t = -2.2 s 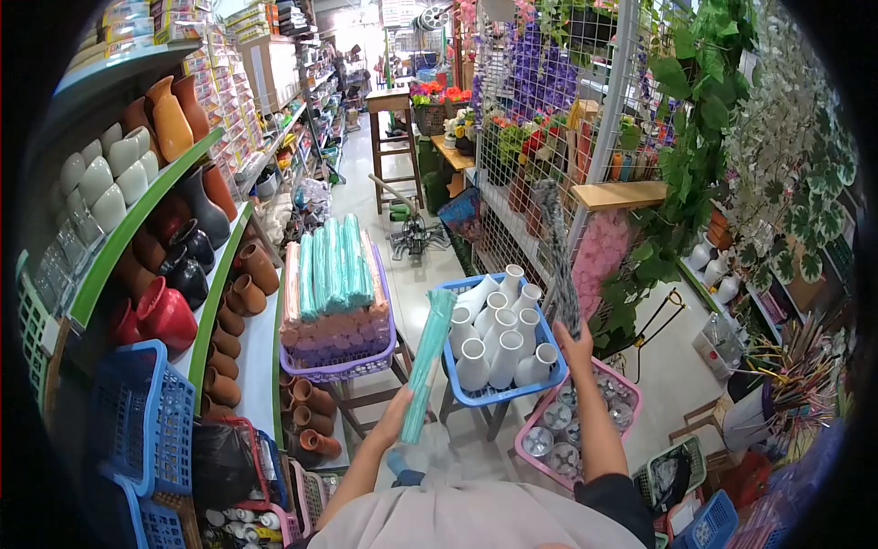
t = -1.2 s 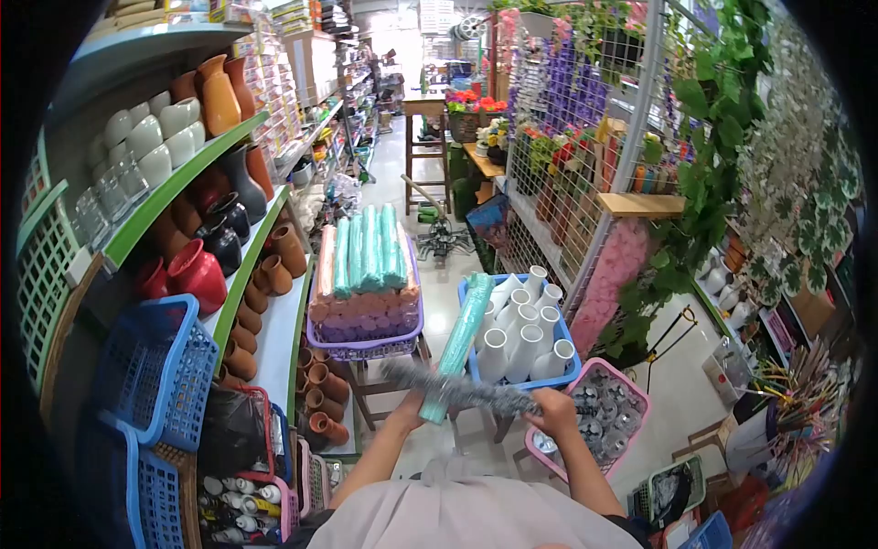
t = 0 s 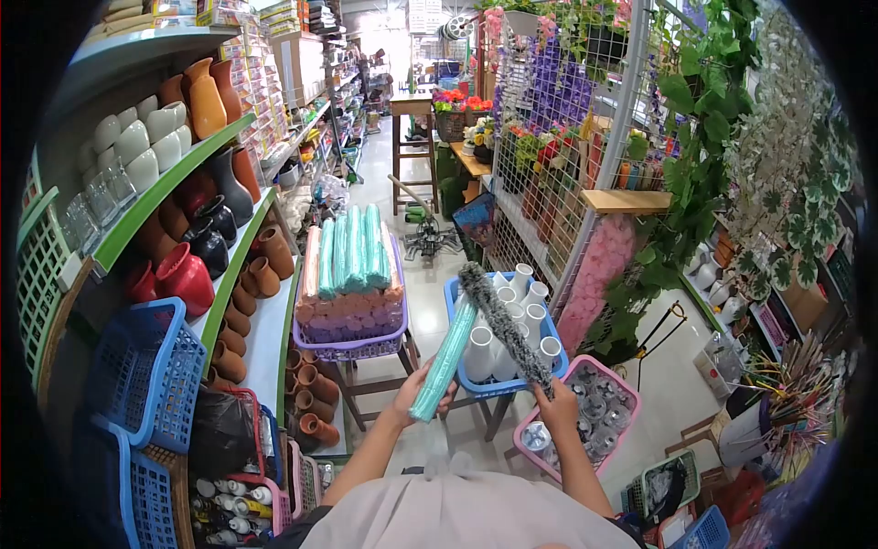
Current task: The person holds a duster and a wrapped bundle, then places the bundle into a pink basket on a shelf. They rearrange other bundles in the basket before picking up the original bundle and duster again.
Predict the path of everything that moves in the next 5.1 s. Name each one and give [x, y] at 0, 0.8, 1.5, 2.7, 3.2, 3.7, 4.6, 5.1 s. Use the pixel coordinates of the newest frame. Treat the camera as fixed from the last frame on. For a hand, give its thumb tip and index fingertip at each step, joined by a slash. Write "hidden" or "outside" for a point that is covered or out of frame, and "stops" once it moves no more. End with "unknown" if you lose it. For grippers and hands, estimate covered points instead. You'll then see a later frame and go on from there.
grey fluffy duster: [505, 327] [471, 387] [464, 407] [518, 345] [521, 352] [543, 353] [524, 293] [528, 304]
teal wrapped bundle: [446, 357] [458, 347] [465, 348] [475, 359] [481, 357] [458, 342] [398, 356] [404, 356]
left hand: [428, 365]/[453, 364] [432, 371]/[455, 370] [443, 388]/[449, 364] [459, 383]/[458, 362] [459, 388]/[458, 360] [444, 352]/[462, 364] [392, 380]/[401, 369] [397, 379]/[404, 371]
right hand: [528, 395]/[542, 387] [531, 410]/[544, 399] [527, 425]/[536, 414] [546, 405]/[557, 396] [552, 404]/[564, 399] [558, 413]/[568, 414] [528, 323]/[545, 314] [529, 339]/[548, 323]

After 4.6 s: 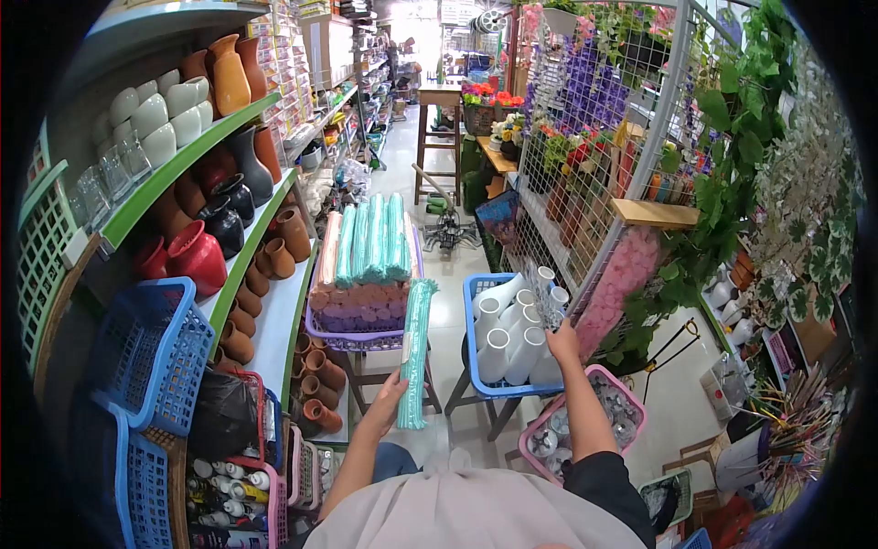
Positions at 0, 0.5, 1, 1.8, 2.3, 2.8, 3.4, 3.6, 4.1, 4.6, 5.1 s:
grey fluffy duster: [545, 298] [548, 309] [554, 314] stops
teal wrapped bundle: [414, 354] [420, 354] [432, 355] [410, 364] [317, 470] outside hidden hidden hidden hidden hidden
left hand: [406, 379]/[415, 368] [411, 379]/[418, 369] [423, 381]/[429, 369] [399, 420]/[381, 382] [310, 512]/[286, 474] outside unknown
right hand: [547, 329]/[564, 322] [546, 345]/[567, 331] [554, 349]/[576, 332] [420, 383]/[393, 372] [347, 466]/[322, 438] outside unknown

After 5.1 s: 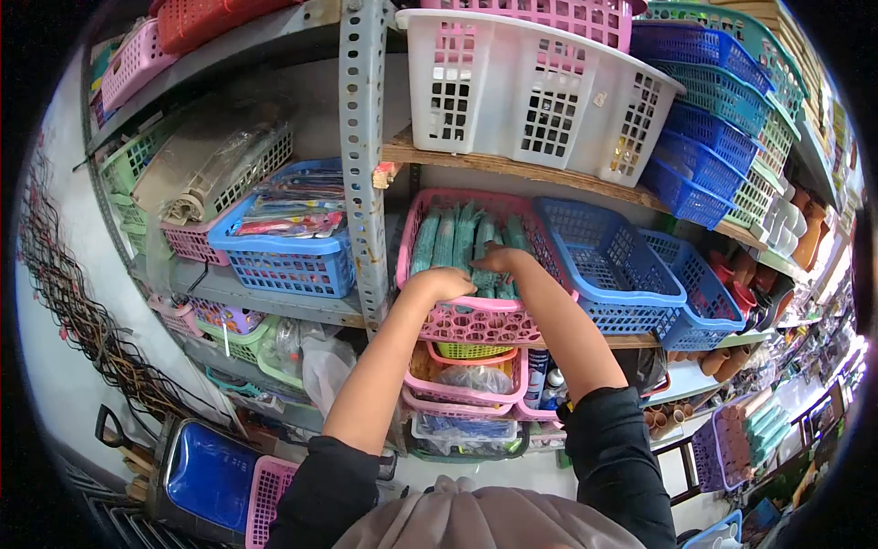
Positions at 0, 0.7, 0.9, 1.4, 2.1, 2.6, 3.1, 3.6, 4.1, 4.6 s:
left hand: [473, 292]/[467, 287] [475, 290]/[464, 279] [477, 290]/[466, 278] [478, 283]/[465, 272] [477, 274]/[470, 264] [621, 356]/[632, 358] [730, 424]/[735, 425] [749, 440]/[753, 442] [767, 414]/[770, 411] [758, 413]/[763, 406]
right hand: [466, 267]/[491, 243] [475, 283]/[483, 249] [470, 262]/[486, 252] [491, 268]/[491, 264] [503, 252]/[505, 247] [659, 407]/[653, 406] [730, 484]/[726, 481] [746, 495]/[742, 493] [773, 454]/[771, 456] [770, 426]/[770, 442]

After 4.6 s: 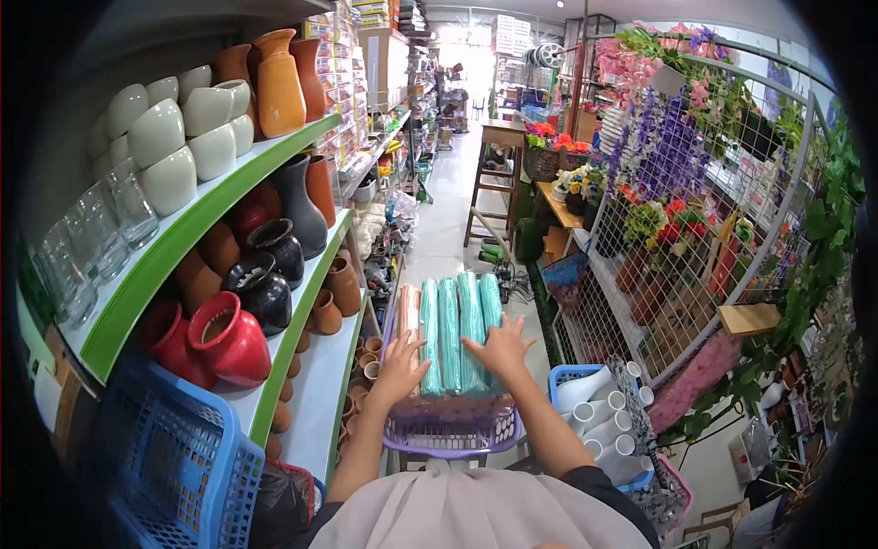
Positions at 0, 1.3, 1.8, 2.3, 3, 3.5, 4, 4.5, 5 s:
grey fluffy duster: [637, 419] [636, 403] [629, 402] [661, 386] [558, 435] [550, 446] [567, 432] [513, 505] [539, 477]
teal wrapped bundle: [471, 329] [551, 392] [542, 463] [548, 480] [516, 492] [530, 494] [522, 495] [524, 494] [527, 489]
left hand: [428, 364]/[422, 342] [559, 413]/[559, 399] [548, 486]/[545, 480] [535, 497]/[561, 498] [504, 508]/[513, 487] [515, 508]/[532, 495] [506, 512]/[529, 510] stops
right hand: [465, 340]/[492, 340] [648, 436]/[662, 431] [644, 452]/[655, 447] [650, 473]/[656, 467] [598, 516]/[603, 507] [599, 524]/[612, 511] [601, 517]/[615, 504] [590, 540]/[604, 525] [603, 525]/[617, 510]

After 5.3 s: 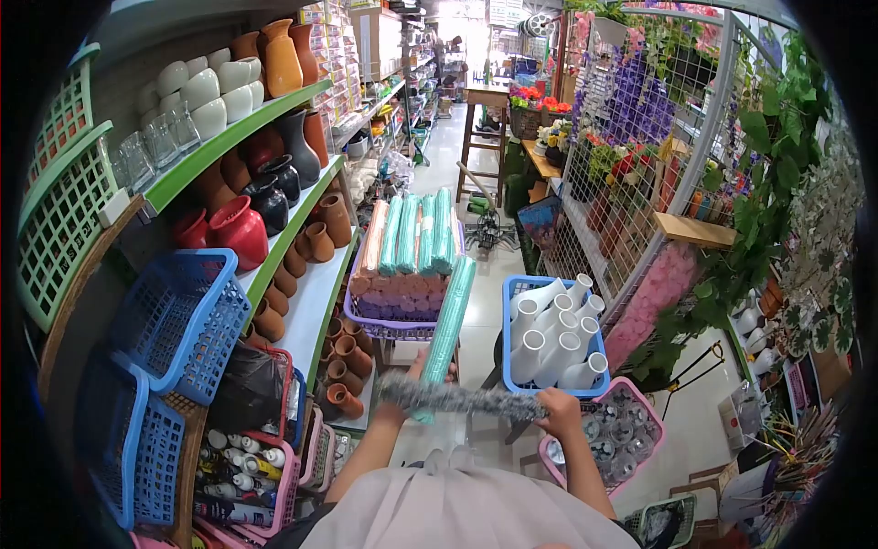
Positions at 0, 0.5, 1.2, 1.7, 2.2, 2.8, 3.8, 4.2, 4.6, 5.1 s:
grey fluffy duster: [464, 401] [504, 331] [505, 340] [496, 346] [467, 401] [527, 337] [553, 322] [581, 301] [576, 308] [582, 315]
teal wrapped bundle: [447, 336] [444, 345] [445, 343] [449, 343] [454, 333] [473, 342] [483, 348] [477, 339] [469, 336] [468, 340]
left hand: [425, 349]/[451, 353] [425, 354]/[438, 343] [424, 353]/[438, 342] [432, 356]/[452, 352] [430, 347]/[453, 347] [454, 349]/[467, 339] [465, 354]/[474, 341] [460, 346]/[469, 333] [452, 340]/[460, 328] [452, 348]/[460, 334]
right hand: [532, 413]/[540, 398] [532, 401]/[544, 386] [538, 396]/[550, 383] [538, 400]/[548, 388] [535, 414]/[545, 397] [551, 402]/[563, 390] [567, 371]/[578, 374] [583, 341]/[596, 339] [575, 347]/[590, 345] [575, 354]/[598, 343]

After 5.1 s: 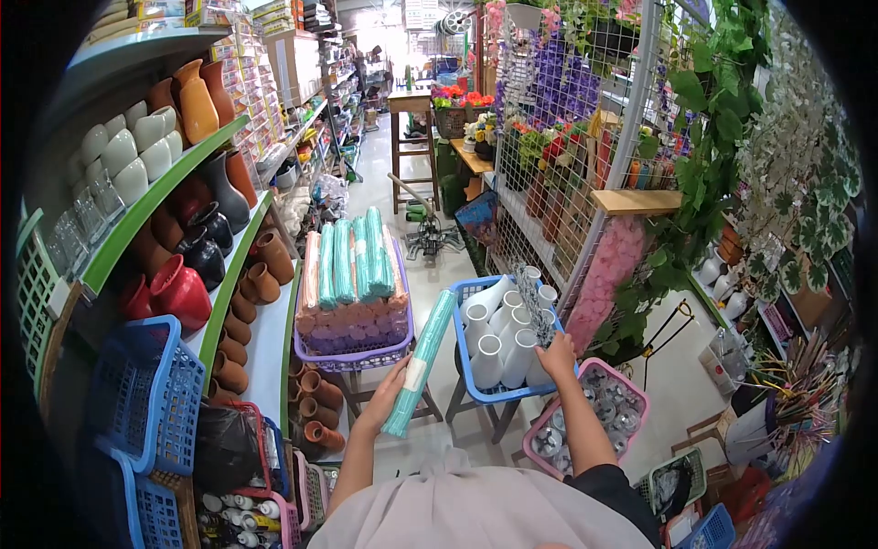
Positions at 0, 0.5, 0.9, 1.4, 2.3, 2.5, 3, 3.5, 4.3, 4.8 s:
teal wrapped bundle: [420, 362] [411, 369] [358, 384] [313, 438] outside hidden hidden hidden hidden hidden
left hand: [404, 374]/[410, 357] [397, 385]/[400, 366] [364, 416]/[345, 387] [338, 481]/[300, 444] unknown
right hand: [535, 349]/[557, 333] [515, 346]/[530, 326] [392, 398]/[392, 386] [325, 450]/[317, 438] outside unknown

